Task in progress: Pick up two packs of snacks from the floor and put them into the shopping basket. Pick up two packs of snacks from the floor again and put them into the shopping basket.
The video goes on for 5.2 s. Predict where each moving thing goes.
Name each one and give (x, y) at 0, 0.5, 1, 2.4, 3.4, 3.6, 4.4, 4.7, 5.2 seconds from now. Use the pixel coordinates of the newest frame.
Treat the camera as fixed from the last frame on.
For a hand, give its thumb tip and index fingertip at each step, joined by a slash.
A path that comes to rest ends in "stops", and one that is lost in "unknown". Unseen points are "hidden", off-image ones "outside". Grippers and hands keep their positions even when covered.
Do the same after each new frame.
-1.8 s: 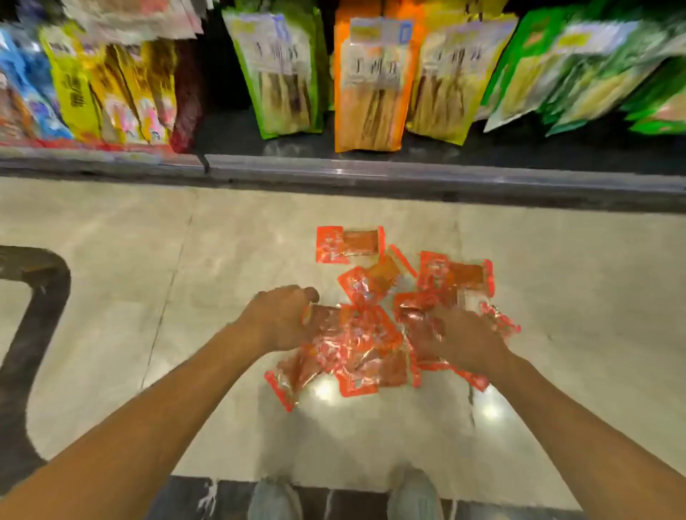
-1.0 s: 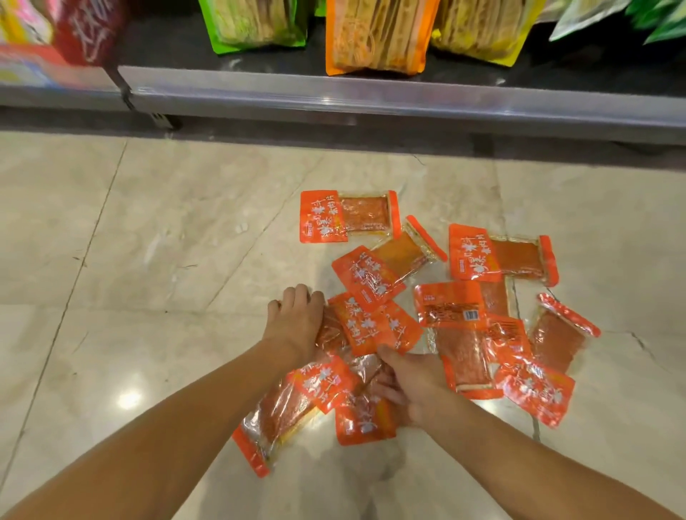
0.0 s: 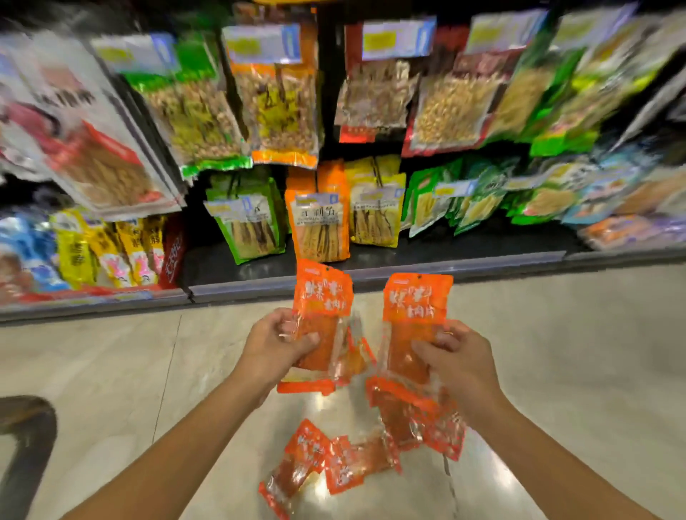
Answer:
orange snack pack: (318, 327) hidden hidden hidden hidden hidden outside outside hidden
orange snack pack: (411, 338) hidden hidden hidden hidden hidden outside outside hidden

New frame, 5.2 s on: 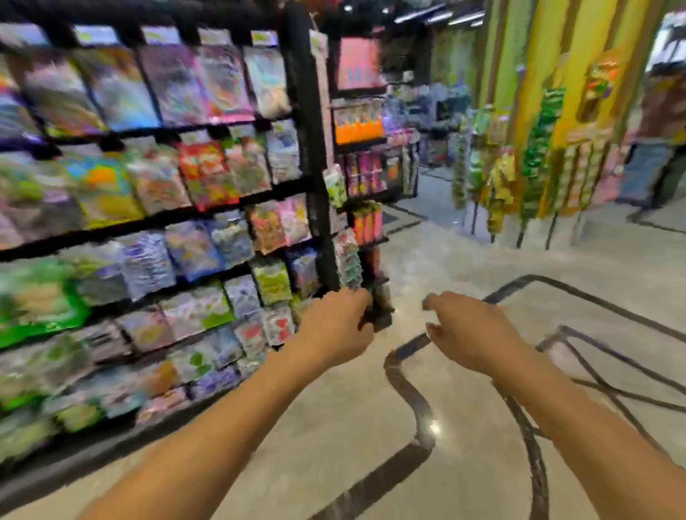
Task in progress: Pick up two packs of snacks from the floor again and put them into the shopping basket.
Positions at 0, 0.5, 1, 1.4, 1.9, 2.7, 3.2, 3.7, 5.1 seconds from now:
left hand: (370, 321)/(366, 309) outside outside outside outside outside outside outside outside
right hand: (428, 318)/(423, 306) outside outside outside outside outside outside outside outside

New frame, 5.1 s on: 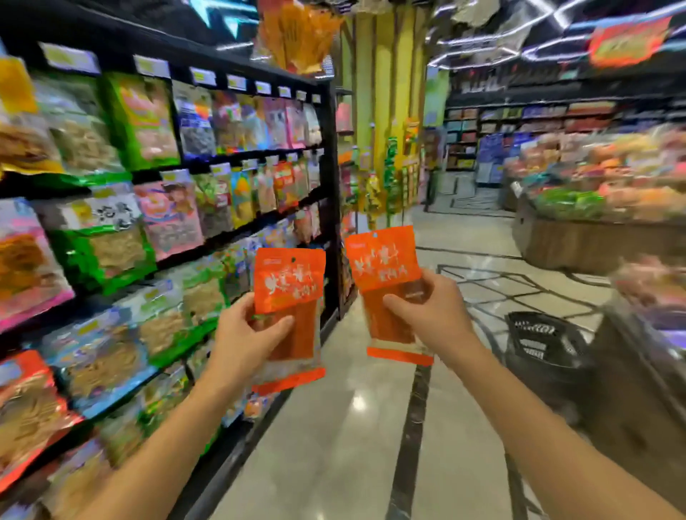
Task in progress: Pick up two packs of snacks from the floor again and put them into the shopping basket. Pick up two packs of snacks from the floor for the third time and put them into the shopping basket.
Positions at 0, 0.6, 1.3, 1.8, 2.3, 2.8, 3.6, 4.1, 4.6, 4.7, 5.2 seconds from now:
orange snack pack: (289, 318) (624, 266) (603, 209) (606, 196) (582, 207) (545, 287) (523, 379) (536, 299) hidden hidden hidden
orange snack pack: (390, 295) outside (663, 209) (652, 192) (614, 202) (573, 283) (544, 385) (546, 299) hidden hidden hidden
left hand: (301, 322)/(291, 303) (606, 267)/(594, 252) (599, 215)/(587, 207) (598, 202)/(591, 195) (577, 213)/(574, 208) (545, 286)/(542, 285) (526, 373)/(517, 372) (531, 287)/(531, 286) (498, 199)/(493, 197) (492, 198)/(485, 198) (497, 237)/(484, 236)
right hand: (391, 297)/(397, 282) outside (652, 220)/(656, 213) (639, 202)/(645, 198) (607, 211)/(611, 207) (572, 286)/(573, 285) (543, 380)/(549, 384) (542, 290)/(541, 289) (511, 199)/(506, 197) (501, 196)/(496, 195) (479, 228)/(472, 228)

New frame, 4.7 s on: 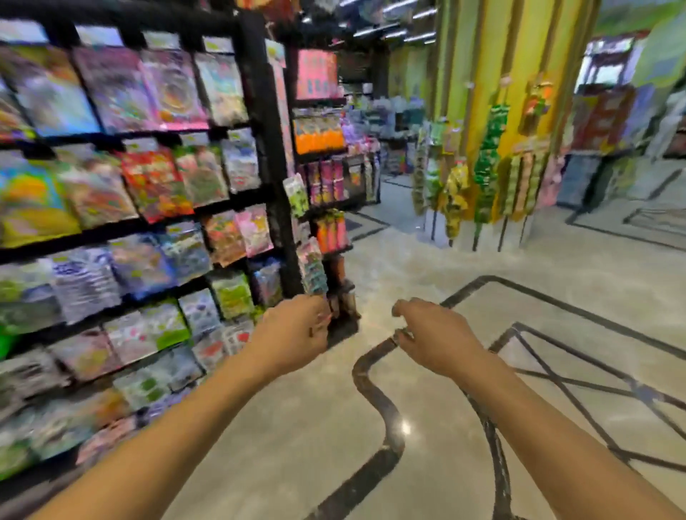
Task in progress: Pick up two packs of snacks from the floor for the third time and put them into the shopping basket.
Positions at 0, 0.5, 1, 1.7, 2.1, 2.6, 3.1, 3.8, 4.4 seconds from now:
left hand: (320, 332)/(322, 317) outside unknown
right hand: (392, 325)/(392, 312) outside outside outside outside outside outside outside outside

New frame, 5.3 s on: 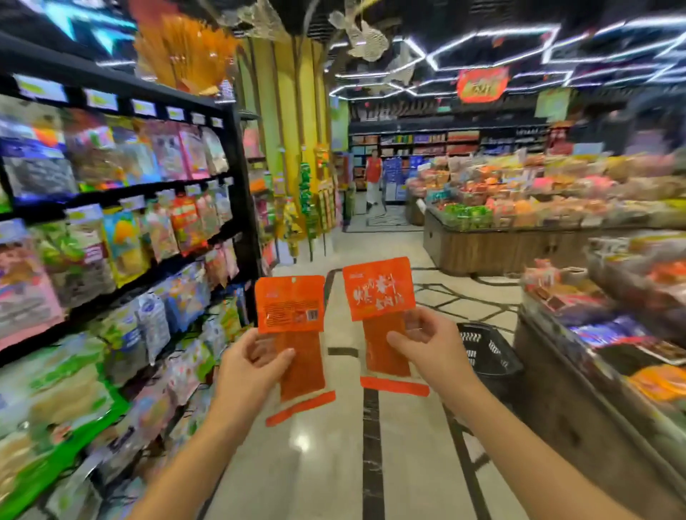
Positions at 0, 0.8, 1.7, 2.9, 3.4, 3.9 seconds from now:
orange snack pack: (294, 346) (593, 264) (520, 233) (468, 335) (467, 391) (464, 327)
orange snack pack: (386, 326) (673, 273) (561, 228) (484, 332) (482, 392) (472, 326)
left hand: (299, 352)/(293, 332) (586, 268)/(583, 254) (518, 233)/(513, 229) (469, 334)/(467, 336) (469, 389)/(462, 391) (461, 321)/(460, 321)
right hand: (394, 329)/(399, 313) (668, 281)/(677, 270) (559, 237)/(561, 231) (485, 336)/(487, 333) (483, 394)/(486, 396) (467, 322)/(466, 321)

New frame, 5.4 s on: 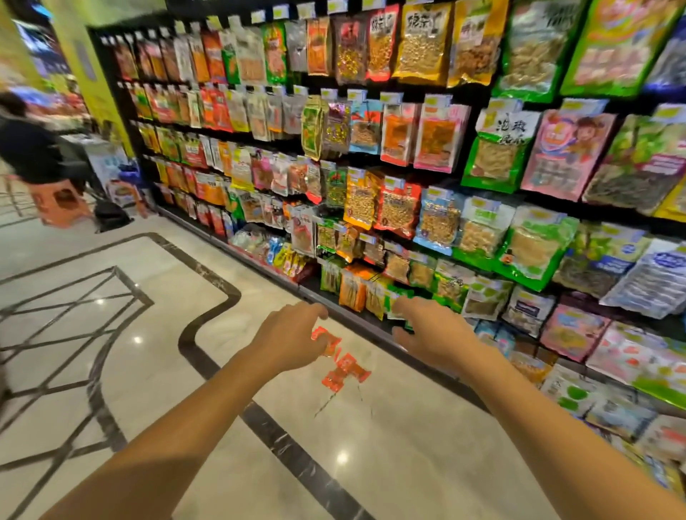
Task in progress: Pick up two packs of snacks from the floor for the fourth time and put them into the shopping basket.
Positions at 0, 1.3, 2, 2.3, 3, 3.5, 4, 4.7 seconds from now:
orange snack pack: (330, 350) (330, 350) (330, 350) (330, 350) (325, 351) (342, 277) (370, 185) (399, 281)
orange snack pack: (355, 369) (355, 369) (355, 369) (355, 369) (353, 360) (365, 282) (389, 190) (353, 293)
left hand: (330, 335)/(329, 313) (329, 235)/(332, 233) (331, 309)/(334, 309) (323, 350)/(326, 348) (326, 349)/(327, 346) (340, 278)/(341, 274) (365, 182)/(367, 180) (377, 266)/(398, 264)
right hand: (392, 325)/(395, 312) (354, 234)/(358, 233) (351, 316)/(355, 320) (348, 360)/(354, 359) (347, 353)/(354, 358) (364, 280)/(366, 277) (383, 191)/(386, 183) (335, 273)/(351, 279)

